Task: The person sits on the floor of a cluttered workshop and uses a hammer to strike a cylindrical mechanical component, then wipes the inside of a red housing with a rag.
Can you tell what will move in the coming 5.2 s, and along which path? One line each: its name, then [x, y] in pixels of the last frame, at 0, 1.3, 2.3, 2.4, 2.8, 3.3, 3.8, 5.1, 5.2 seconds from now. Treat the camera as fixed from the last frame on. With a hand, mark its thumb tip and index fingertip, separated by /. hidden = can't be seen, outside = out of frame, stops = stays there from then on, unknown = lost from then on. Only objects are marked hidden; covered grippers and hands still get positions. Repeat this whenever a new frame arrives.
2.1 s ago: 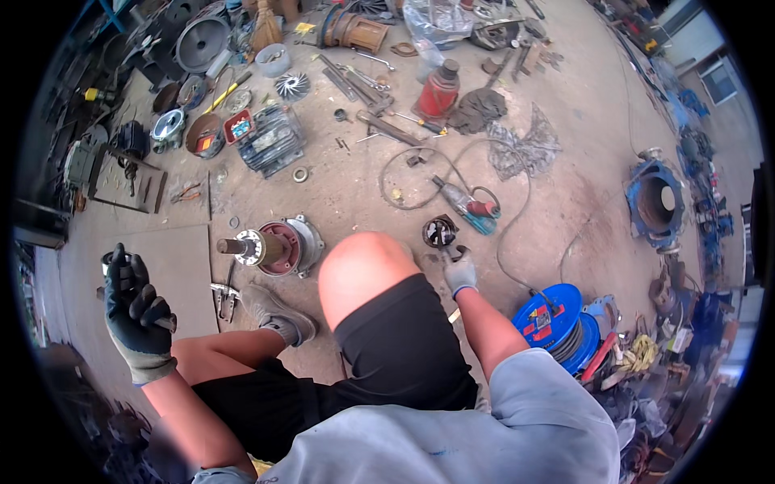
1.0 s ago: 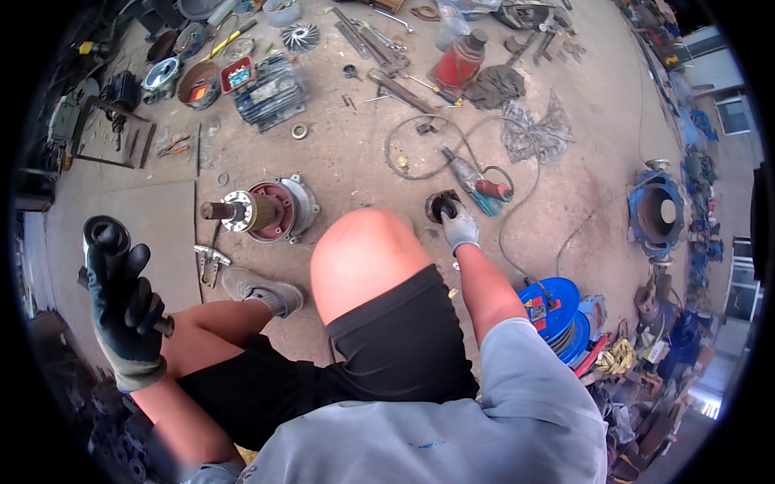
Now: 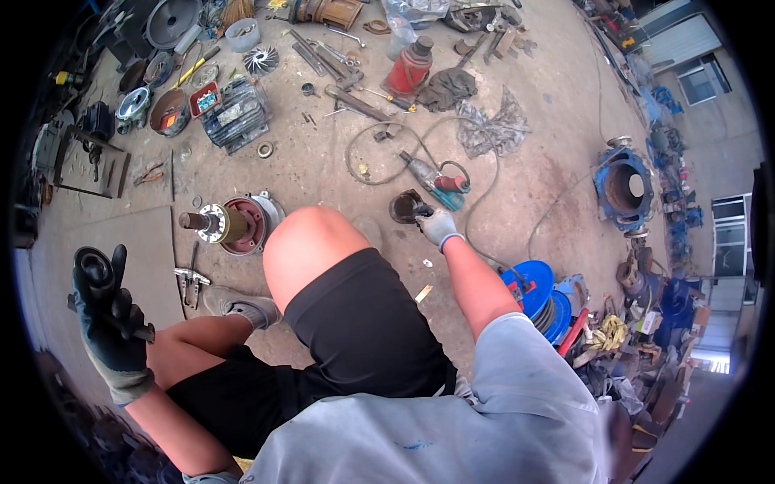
flat steel chisel: [113, 318] [113, 321] [103, 321] [98, 331] [93, 349] [95, 359] [90, 352] [104, 349] [104, 336]
steel ball bearing: [93, 267] [94, 270] [81, 270] [76, 282] [66, 313] [73, 338] [67, 333] [79, 308] [82, 294]
thin metal grease applicator: [420, 211] [431, 222] [421, 157] [418, 139] [400, 52] [256, 200] [223, 177] [427, 197] [422, 208]
left hand: [86, 286]/[84, 251] [84, 290]/[84, 254] [72, 282]/[87, 268] [67, 290]/[83, 282] [60, 326]/[68, 304] [63, 341]/[66, 315] [56, 331]/[66, 316] [80, 320]/[80, 289] [77, 303]/[82, 275]
right hand: [415, 217]/[421, 216] [448, 218]/[443, 224] [435, 225]/[436, 220] [450, 209]/[448, 203] [445, 48]/[412, 46] [276, 180]/[270, 188] [219, 147]/[223, 154] [438, 202]/[438, 193] [432, 213]/[432, 207]

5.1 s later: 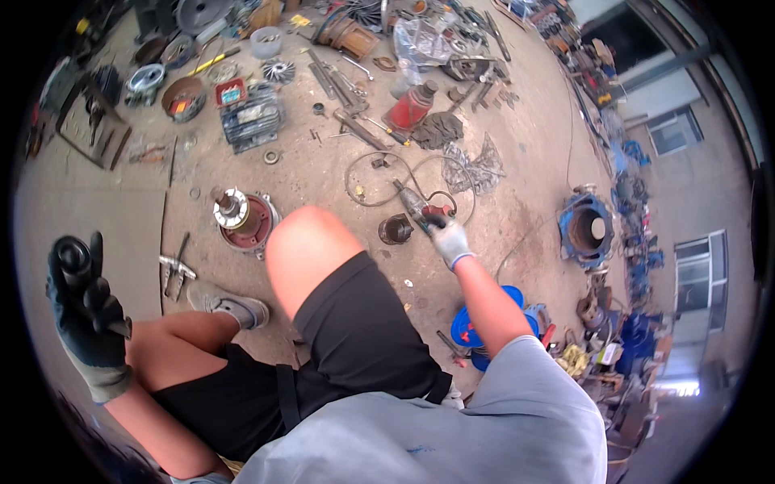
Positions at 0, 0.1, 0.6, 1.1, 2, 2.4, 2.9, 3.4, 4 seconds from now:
flat steel chisel: [92, 312] [96, 296] [162, 253] [234, 283] hidden hidden hidden [61, 256] [64, 255]
steel ball bearing: [71, 255] [81, 240] [148, 200] [270, 248] [337, 165] [346, 164] [334, 164] [263, 102] [237, 93]
steel ball bearing: hidden hidden hidden [242, 253] [212, 187] [218, 190] [225, 204] stops
left hand: [70, 270]/[78, 235] [73, 248]/[86, 219] [154, 199]/[196, 197] [274, 302]/[267, 260] [219, 210]/[205, 189] [227, 218]/[211, 190] [167, 167]/[169, 156] [57, 228]/[53, 198] [57, 241]/[50, 223]
right hand: [429, 224]/[430, 218] [420, 237]/[420, 231] [415, 196]/[434, 159] [274, 289]/[247, 209] [311, 207]/[311, 139] [319, 203]/[322, 136] [310, 191]/[324, 148] [266, 125]/[271, 92] [243, 103]/[243, 73]

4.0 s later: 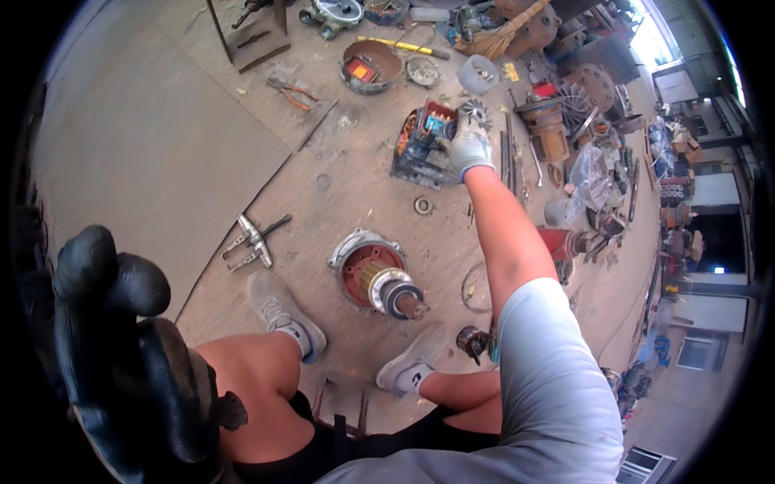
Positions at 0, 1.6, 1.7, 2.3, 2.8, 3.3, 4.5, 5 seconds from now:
sledge hammer with wooden handle: hidden [489, 228] [491, 227] [552, 282] [693, 386] [518, 371] [522, 358] [529, 348]
flat steel chisel: [151, 381] [342, 218] [338, 214] [327, 343] outside outside [400, 282] [400, 275]
left hand: [124, 336]/[98, 236] [358, 242]/[319, 195] [355, 245]/[311, 199] [355, 362]/[326, 228] outside/[415, 475] outside [395, 302]/[408, 280] [392, 291]/[404, 273]
right hand: [442, 141]/[462, 109] [519, 245]/[504, 247] [521, 246]/[506, 248] [582, 284]/[580, 269] unknown

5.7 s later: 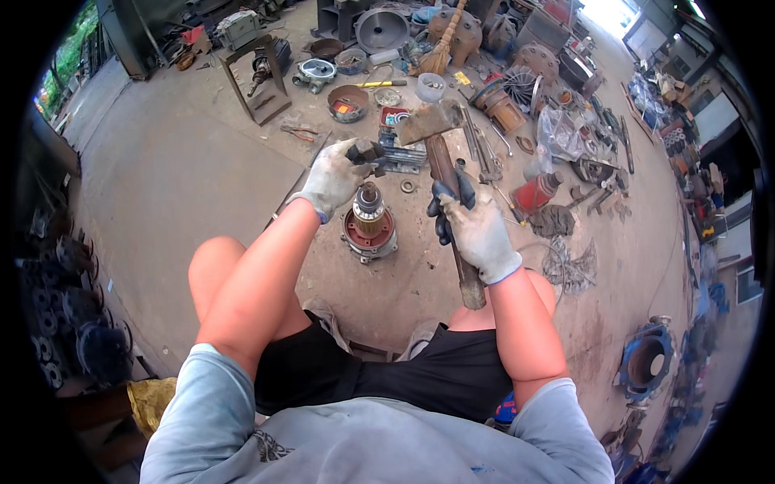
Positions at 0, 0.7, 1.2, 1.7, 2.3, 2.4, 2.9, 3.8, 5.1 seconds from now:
sledge hammer with wooden handle: [443, 172] [466, 169] [443, 181] [488, 185] [476, 212] [476, 211] [481, 212] [503, 223] [648, 370]
flat steel chisel: [364, 152] [376, 172] [360, 147] [360, 203] [356, 214] [356, 215] [351, 217] [318, 276] [359, 263]
motor rotor with red end housing: [369, 217] [369, 217] [369, 217] [370, 218] [370, 220] [371, 220] [372, 217] [361, 276] [353, 289]
left hand: [369, 168]/[374, 158] [374, 185]/[381, 176] [369, 160]/[372, 151] [381, 200]/[378, 188] [383, 200]/[384, 198] [381, 199]/[380, 199] [367, 195]/[362, 197] [339, 255]/[340, 258] [359, 270]/[356, 256]
right hand: [438, 197]/[432, 188] [455, 203]/[456, 178] [437, 203]/[440, 200] [486, 181]/[475, 184] [478, 195]/[469, 200] [477, 194]/[468, 200] [482, 194]/[473, 201] [506, 199]/[497, 205] [664, 377]/[658, 336]

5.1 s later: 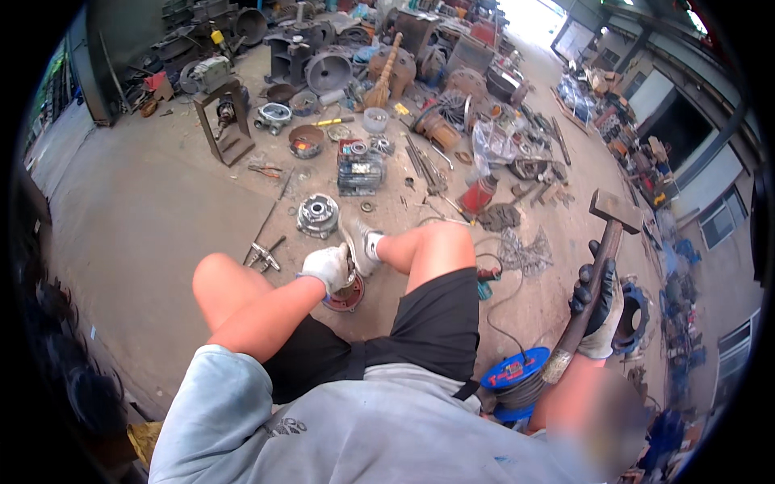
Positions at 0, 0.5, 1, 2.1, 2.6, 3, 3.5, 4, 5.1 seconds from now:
sledge hammer with wooden handle: [598, 266] [498, 203] [441, 243] [410, 273] [416, 275] [414, 278] [419, 261] [427, 271] [425, 275]
flat steel chisel: [345, 260] [340, 257] [346, 253] [344, 259] [344, 262] [321, 236] [340, 221] [344, 222] [348, 246]
motor rotor with red end housing: [344, 282] [351, 277] [356, 283] [353, 271] [353, 270] [351, 250] [351, 250] [361, 249] [358, 277]
left hand: [346, 265]/[342, 255] [341, 263]/[335, 252] [347, 266]/[339, 245] [345, 269]/[347, 259] [338, 297]/[354, 261] [327, 253]/[334, 238] [353, 235]/[346, 225] [360, 226]/[350, 215] [360, 257]/[355, 248]
right hand: [613, 263]/[596, 243] [509, 196]/[491, 185] [438, 238]/[430, 233] [406, 276]/[401, 269] [412, 277]/[407, 271] [411, 278]/[406, 272] [415, 270]/[410, 265] [423, 274]/[419, 270] [420, 276]/[415, 270]

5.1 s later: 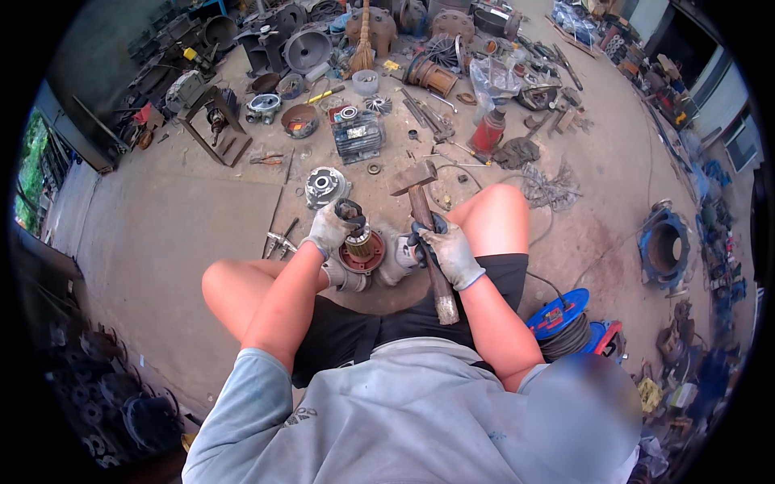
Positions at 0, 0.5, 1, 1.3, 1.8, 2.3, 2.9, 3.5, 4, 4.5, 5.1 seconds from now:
sledge hammer with wooden handle: [425, 226] [441, 221] [421, 208] [408, 217] [407, 220] [408, 219] [390, 192] [357, 168] [408, 164] [413, 171] [399, 175]
flat steel chisel: [348, 212] [333, 205] [346, 187] [339, 186] [313, 172] [320, 169] [326, 169] [325, 172] [342, 157] [339, 159] [334, 164]
motor rotor with red end housing: [358, 242] [350, 242] [354, 210] [350, 209] stops
left hand: [362, 221]/[355, 213] [341, 206]/[342, 189] [356, 194]/[354, 185] [348, 195]/[349, 184] [321, 174]/[323, 164] [325, 173]/[328, 158] [331, 177]/[333, 162] [329, 180]/[330, 166] [346, 163]/[348, 153] [346, 168]/[349, 157] [347, 169]/[349, 162]
right hand: [419, 229]/[414, 223] [436, 227]/[428, 221] [414, 214]/[411, 207] [404, 228]/[400, 216] [403, 234]/[399, 221] [403, 232]/[399, 218] [389, 213]/[385, 191] [361, 183]/[362, 167] [407, 188]/[410, 179] [412, 193]/[416, 184] [403, 196]/[401, 183]

